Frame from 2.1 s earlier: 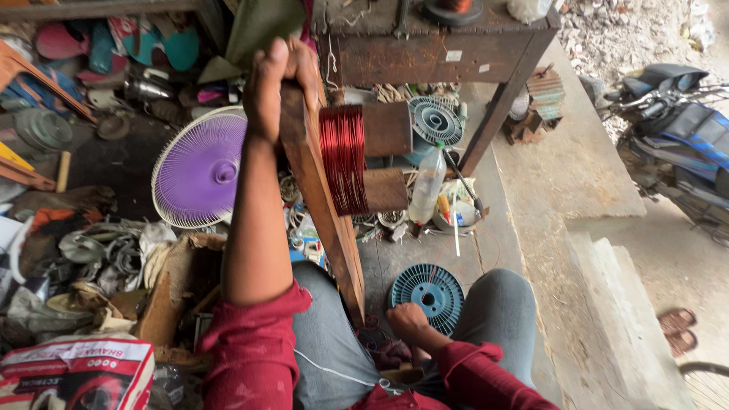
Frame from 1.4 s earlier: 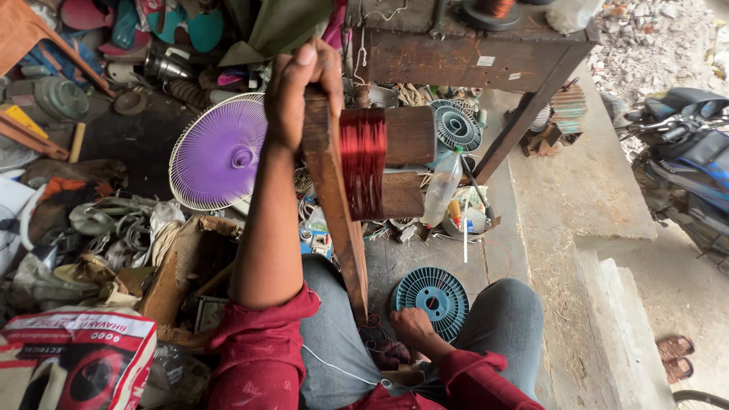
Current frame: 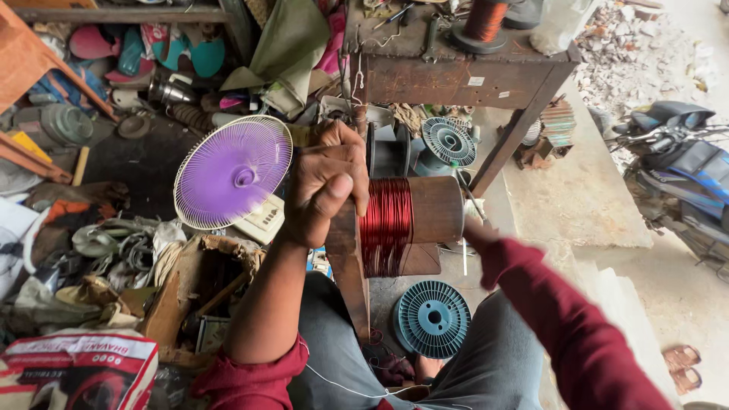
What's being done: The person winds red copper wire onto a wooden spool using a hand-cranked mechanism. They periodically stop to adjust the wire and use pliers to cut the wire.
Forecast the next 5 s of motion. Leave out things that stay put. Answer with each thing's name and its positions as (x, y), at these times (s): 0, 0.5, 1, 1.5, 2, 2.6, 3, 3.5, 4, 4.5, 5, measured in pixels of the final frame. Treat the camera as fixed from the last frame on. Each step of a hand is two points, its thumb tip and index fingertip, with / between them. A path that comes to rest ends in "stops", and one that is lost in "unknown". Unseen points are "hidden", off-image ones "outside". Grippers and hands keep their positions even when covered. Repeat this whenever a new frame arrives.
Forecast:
wooden winding form with red copper coil: (370, 228) (370, 222) (373, 231) (358, 211) (371, 244) (378, 249) (363, 225) (378, 248) (384, 231) (377, 237) (378, 231)
red copper wire strand: (407, 253) (405, 280) (401, 277) (397, 275) (400, 286) (402, 296) (404, 302) hidden hidden hidden (418, 292)
left hand: (343, 181)/(359, 210) (341, 150)/(359, 190) (366, 188)/(371, 192) (319, 135)/(343, 175) (333, 214)/(353, 243) (345, 224)/(363, 242) (321, 162)/(350, 198) (334, 246)/(360, 253) (351, 181)/(372, 210) (340, 216)/(361, 228) (336, 179)/(363, 214)
right hand: (411, 205)/(398, 198) (453, 383)/(453, 373) (419, 191)/(407, 178) (458, 372)/(444, 355) (415, 250)/(413, 246) (469, 143)/(465, 127) (442, 374)/(430, 368) (433, 176)/(438, 174) (449, 316)/(431, 312) (430, 163)/(425, 159) (454, 360)/(449, 348)

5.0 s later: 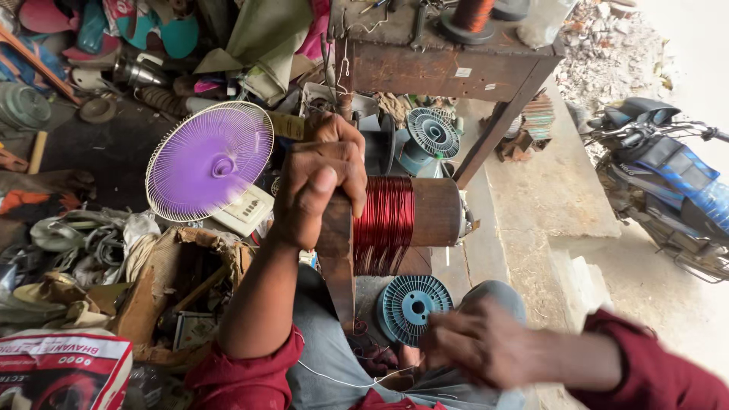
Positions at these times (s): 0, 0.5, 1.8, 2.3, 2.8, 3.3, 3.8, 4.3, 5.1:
wooden winding form with red copper coil: (367, 225) (381, 245) (368, 215) (364, 232) (364, 226) (361, 235) (372, 239) (364, 234) (371, 240)
red copper wire strand: (403, 285) hidden hidden hidden hidden hidden hidden (393, 315) (427, 276)
left hand: (324, 172)/(351, 208) (350, 237)/(359, 252) (332, 154)/(349, 186) (321, 190)/(344, 217) (322, 180)/(344, 208) (315, 188)/(345, 216) (329, 211)/(346, 230) (312, 184)/(343, 219) (319, 199)/(346, 231)
right hand: (438, 350)/(434, 339) (402, 247)/(402, 237) (480, 371)/(465, 345) (399, 240)/(387, 234) (456, 296)/(440, 298) (401, 328)/(397, 310) (448, 147)/(426, 141) (419, 376)/(420, 376) (412, 342)/(403, 341)

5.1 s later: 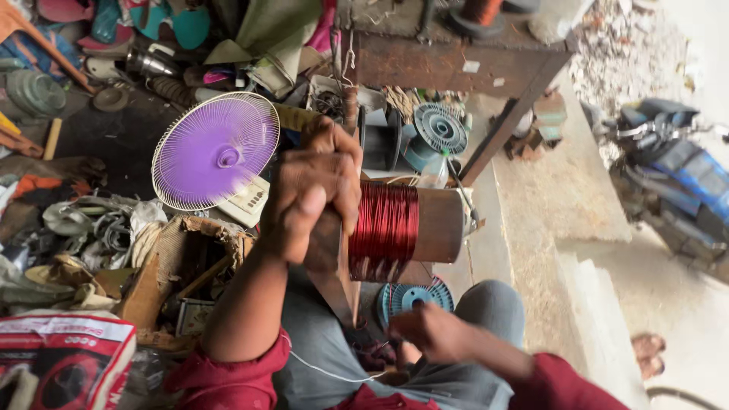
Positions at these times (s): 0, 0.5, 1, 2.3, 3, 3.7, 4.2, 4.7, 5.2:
wooden winding form with red copper coil: (367, 233) (381, 237) (363, 222) (380, 252) (366, 223) (356, 219) (375, 242) (378, 222) (381, 249)
red copper wire strand: (428, 273) (414, 285) (399, 297) hidden hidden (399, 299) hidden hidden hidden
left hand: (313, 190)/(344, 224) (351, 212)/(359, 230) (319, 168)/(344, 202) (352, 255)/(358, 270) (328, 183)/(344, 206) (319, 164)/(342, 192) (356, 228)/(353, 241) (360, 173)/(366, 200) (353, 240)/(360, 255)
right hand: (411, 339)/(402, 338) (461, 146)/(484, 136) (422, 360)/(414, 357) (461, 153)/(452, 144) (456, 313)/(444, 311) (424, 371)/(423, 370) (445, 150)/(459, 164) (484, 388)/(465, 355) (417, 219)/(408, 201)

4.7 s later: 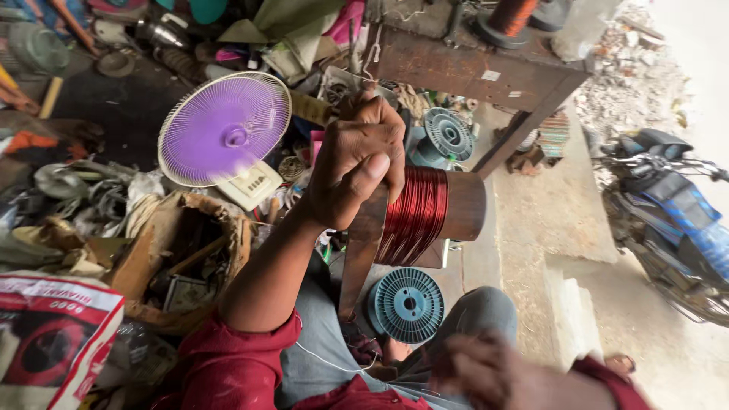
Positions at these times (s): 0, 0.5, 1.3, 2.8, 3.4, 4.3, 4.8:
wooden winding form with red copper coil: (394, 214) (398, 240) (415, 268) (381, 218) (399, 247) (384, 219) (394, 247)
left hand: (385, 163)/(382, 192) (376, 227)/(373, 245) (382, 276)/(374, 285) (346, 158)/(357, 191) (367, 234)/(363, 252) (355, 166)/(360, 195) (362, 232)/(356, 250)
right hand: (470, 389)/(455, 356) (417, 220)/(409, 202) (462, 159)/(450, 153) (420, 378)/(418, 372) (472, 177)/(466, 172) (459, 287)/(462, 282) (392, 279)/(387, 280)

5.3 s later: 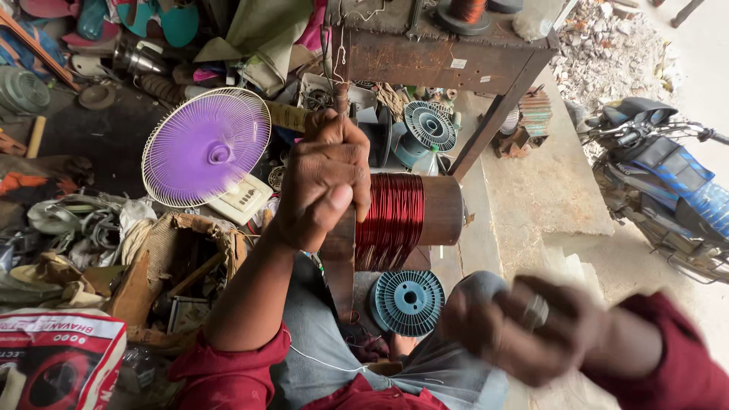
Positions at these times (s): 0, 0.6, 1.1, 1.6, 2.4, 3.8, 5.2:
wooden winding form with red copper coil: (374, 222) (356, 216) (373, 223) (354, 212) (341, 214) (318, 195) (282, 182)
left hand: (351, 187)/(354, 211) (312, 166)/(333, 199) (343, 196)/(349, 218) (314, 162)/(333, 193) (275, 176)/(290, 184) (252, 171)/(284, 169) (290, 215)/(282, 205)
right hand: (467, 291)/(453, 297) (390, 306)/(384, 303) (451, 203)/(444, 193) (392, 343)/(389, 336) (405, 226)/(414, 195) (341, 292)/(338, 269) (319, 276)/(316, 247)

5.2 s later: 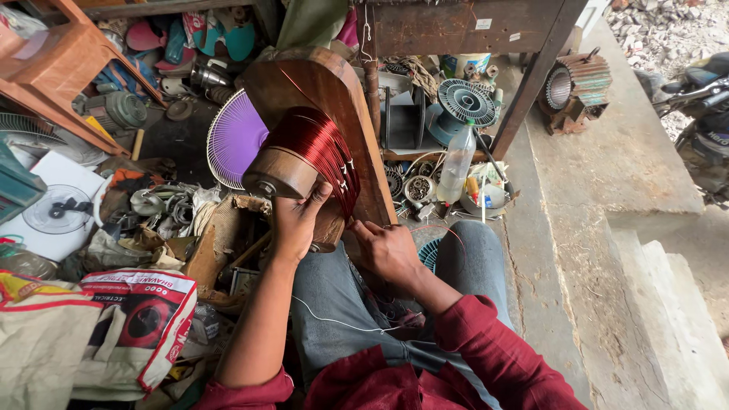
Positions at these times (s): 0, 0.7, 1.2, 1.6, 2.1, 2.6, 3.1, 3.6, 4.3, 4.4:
wooden winding form with red copper coil: (319, 157) (369, 171) (363, 162) (353, 154) (346, 148) (336, 150) (351, 157) (357, 154) (346, 163) (347, 165)
red copper wire strand: (451, 233) (449, 255) (449, 261) (452, 262) (382, 244) (385, 244) (396, 246) (408, 250) stops
thin white string: (344, 326) (344, 326) (344, 326) (344, 326) (344, 326) (344, 326) (344, 326) (362, 309) (394, 334) (394, 334)
left hand: (327, 186)/(321, 180) (368, 228)/(369, 215) (363, 210)/(367, 207) (355, 213)/(356, 212) (352, 194)/(359, 195) (341, 193)/(348, 190) (358, 194)/(364, 196) (371, 200)/(374, 200) (358, 201)/(363, 204) (361, 202)/(365, 203)
right hand: (358, 249)/(354, 221) (384, 277)/(374, 253) (385, 262)/(382, 248) (377, 256)/(371, 238) (448, 254)/(438, 240) (495, 269)/(502, 252) (415, 336)/(403, 327) (409, 318)/(405, 309) (517, 304)/(518, 299) (518, 337)/(511, 333)

